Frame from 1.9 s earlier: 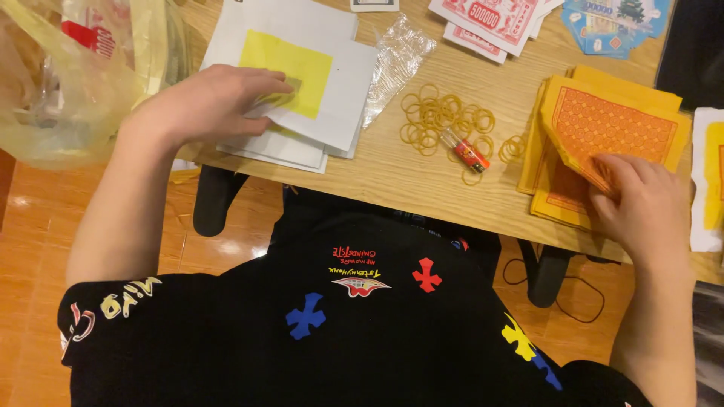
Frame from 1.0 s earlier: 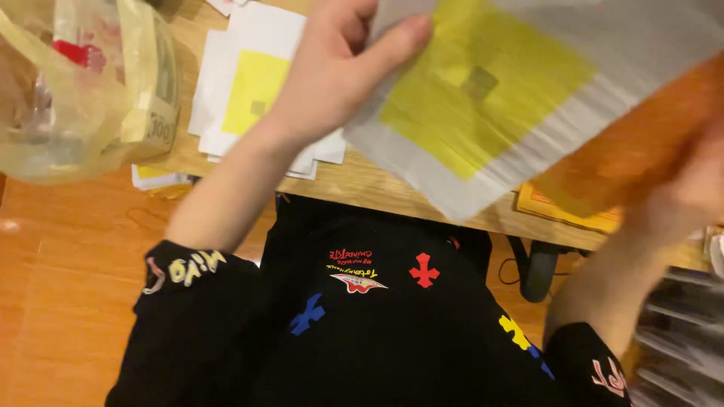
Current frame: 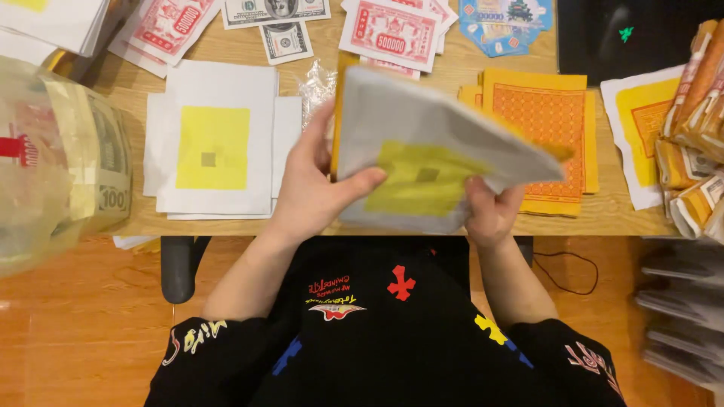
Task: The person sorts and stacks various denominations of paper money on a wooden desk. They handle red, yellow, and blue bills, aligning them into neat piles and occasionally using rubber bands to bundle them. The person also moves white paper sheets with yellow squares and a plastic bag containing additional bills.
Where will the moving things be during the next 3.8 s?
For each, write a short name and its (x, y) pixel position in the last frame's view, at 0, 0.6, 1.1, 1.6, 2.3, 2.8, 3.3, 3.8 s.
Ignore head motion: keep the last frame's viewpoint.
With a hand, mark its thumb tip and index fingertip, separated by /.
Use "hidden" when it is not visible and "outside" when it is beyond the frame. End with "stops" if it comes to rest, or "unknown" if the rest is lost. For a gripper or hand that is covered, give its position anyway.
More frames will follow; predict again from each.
white sheets with yellow square: (436, 158) (446, 221) (442, 150) (354, 210) (388, 163) (386, 169) (392, 166) hidden
orange patterned sheets: (498, 122) (472, 192) (453, 75) (470, 167) (366, 128) (361, 137) (362, 126) (348, 117)
blue paper bill: hidden hidden hidden hidden hidden hidden (434, 26) (371, 125)
left hand: (389, 165)/(340, 94) (415, 197)/(420, 177) (364, 142)/(376, 121) (341, 189)/(387, 146) (348, 102)/(371, 108) (344, 107)/(366, 117) (344, 107)/(361, 104) (338, 110)/(346, 102)
right hand: (471, 178)/(496, 140) (505, 199)/(469, 175) (507, 157)/(509, 107) (582, 147)/(525, 137) unknown

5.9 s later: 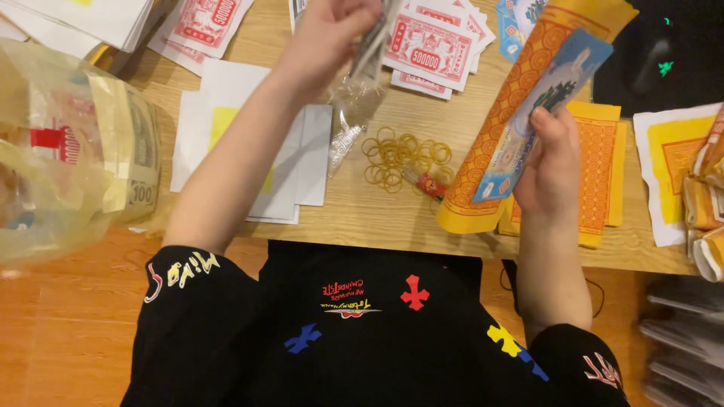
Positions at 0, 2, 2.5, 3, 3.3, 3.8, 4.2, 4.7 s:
white sheets with yellow square: hidden hidden hidden hidden hidden hidden (374, 145) (377, 161)
orange patterned sheets: (515, 113) (505, 116) (499, 116) (503, 115) (495, 108) (434, 73) (297, 101) (315, 102)
blue paper bill: (543, 119) (532, 125) (525, 125) (528, 123) (523, 101) (457, 111) (304, 79) (327, 93)
hundred-dollar paper bills: (371, 45) (322, 22) (324, 10) outside (449, 100) hidden hidden hidden
red and white paper bill: (428, 47) (428, 47) (428, 47) (428, 47) (428, 47) (428, 47) (428, 47) (415, 37)
left hand: (376, 13)/(373, 6) (335, 25)/outside unknown
right hand: (533, 112)/(524, 86) (529, 121)/(530, 97) (523, 123)/(520, 101) (530, 111)/(528, 103) (504, 105)/(496, 89) (453, 114)/(464, 78) (468, 31)/(462, 9) (424, 83)/(419, 33)

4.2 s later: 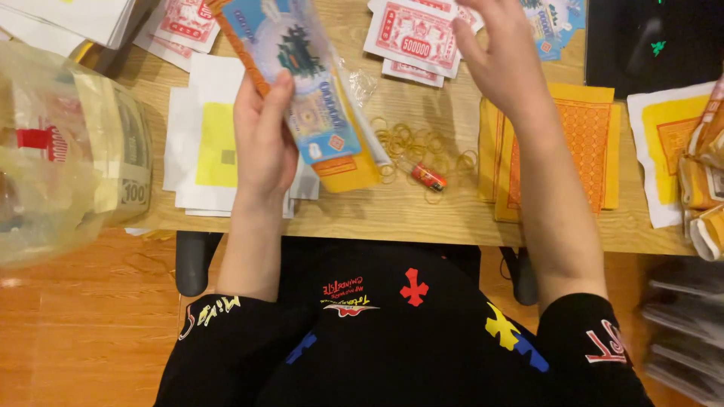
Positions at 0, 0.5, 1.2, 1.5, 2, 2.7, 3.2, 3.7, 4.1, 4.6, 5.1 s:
white sheets with yellow square: (368, 138) (371, 154) (364, 95) (361, 67) (354, 12) (369, 35) (431, 85) (421, 89) (418, 93) (400, 36) (343, 46)
orange patterned sheets: (288, 96) (307, 97) (313, 107) (327, 116) (348, 127) (355, 130) (390, 152) (396, 160) (387, 166) (375, 124) (371, 64)
blue paper bill: (294, 74) (319, 88) (339, 64) (340, 69) (365, 98) (379, 110) (407, 143) (409, 147) (400, 153) (394, 112) (378, 96)
red and white paper bill: (415, 34) (401, 26) (358, 120) (363, 130) (374, 170) (406, 168) (419, 200) (436, 205) (416, 217) (386, 197) hidden
yellow rubber band: hidden hidden hidden hidden hidden hidden hidden hidden (422, 181) (436, 132) hidden
left hand: (289, 79)/(288, 55) (308, 87)/(313, 67) (326, 95)/(331, 65) (335, 104)/(347, 81) (357, 123)/(364, 95) (370, 134)/(366, 99) (398, 162)/(397, 147) (407, 162)/(401, 156) (395, 167)/(391, 159) (383, 136)/(376, 121) (408, 125)/(377, 124)
right hand: (458, 20)/outside (416, 74)/(410, 24) (385, 135)/(362, 106) (397, 176)/(369, 137) (427, 189)/(410, 144) (410, 136)/(410, 105) (407, 125)/(407, 116) (408, 154)/(415, 136) (416, 176)/(424, 189) (416, 151)/(444, 78) (400, 104)/(411, 69)

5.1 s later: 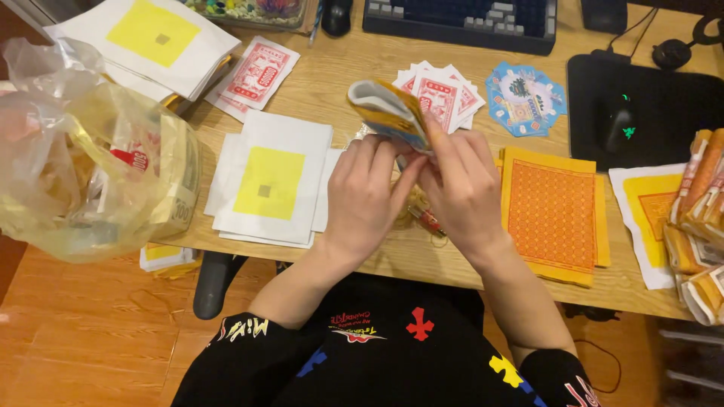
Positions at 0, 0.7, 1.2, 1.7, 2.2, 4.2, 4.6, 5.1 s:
white sheets with yellow square: (379, 99) (506, 185) (461, 49) hidden hidden hidden hidden hidden
orange patterned sheets: (398, 113) (447, 169) (423, 129) (409, 128) (440, 187) hidden hidden hidden
blue paper bill: (402, 136) (427, 121) (444, 112) (422, 109) (428, 182) hidden hidden hidden
red and white paper bill: hidden hidden (434, 155) (428, 155) (468, 205) hidden hidden hidden
yellow rubber band: hidden hidden (435, 150) (453, 180) (467, 206) hidden hidden hidden
left hand: (424, 158)/(400, 156) (334, 161)/(351, 161) (403, 130)/(408, 132) (398, 140)/(387, 115) (398, 185)/(395, 149) (373, 167)/(382, 164) (272, 167)/(275, 156) (273, 172)/(244, 144)
right hand: (418, 144)/(428, 116) (453, 173)/(473, 164) (459, 137)/(444, 142) (433, 166)/(435, 145) (508, 236)/(506, 210) unknown

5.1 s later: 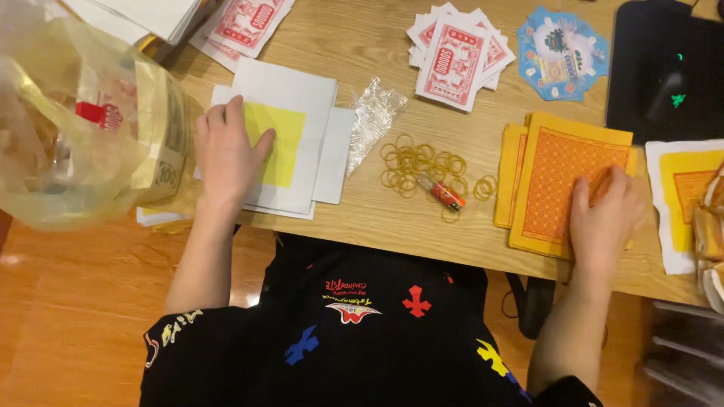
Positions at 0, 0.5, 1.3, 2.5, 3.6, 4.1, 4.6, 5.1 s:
white sheets with yellow square: (271, 142) (270, 134) (297, 106) (451, 177) (452, 191) (516, 192) (574, 194) (574, 194)
orange patterned sheets: (569, 188) (564, 188) (614, 180) (521, 173) (527, 128) (538, 142) (546, 152) (546, 152)
left hand: (270, 134)/(237, 98) (247, 112)/(239, 98) (251, 65)/(267, 57) (439, 151)/(430, 154) (431, 153)/(408, 112) (449, 223)/(461, 167) outside (135, 104)/(134, 101)
right hand: (586, 180)/(616, 166) (595, 181)/(609, 172) (650, 186)/(683, 181) (514, 171)/(539, 129) (489, 175)/(516, 146) unknown

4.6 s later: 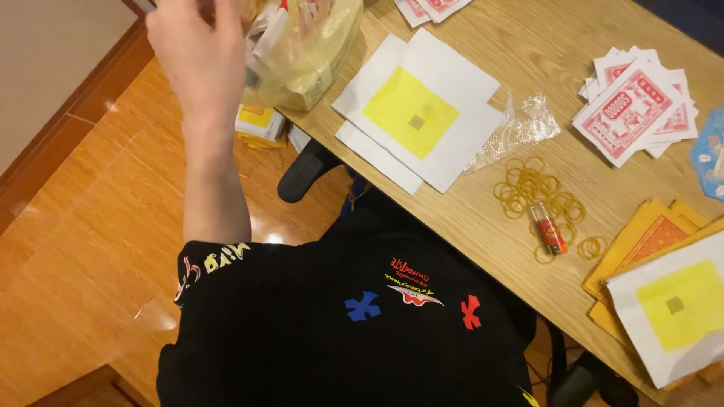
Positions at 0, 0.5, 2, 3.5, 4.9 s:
yellow plastic bag of bills: (288, 45) (274, 14) (272, 0) outside outside
left hand: outside/(221, 14) (317, 28)/(316, 25) (314, 46)/(310, 50) (303, 52)/(293, 51) (309, 42)/(299, 39)

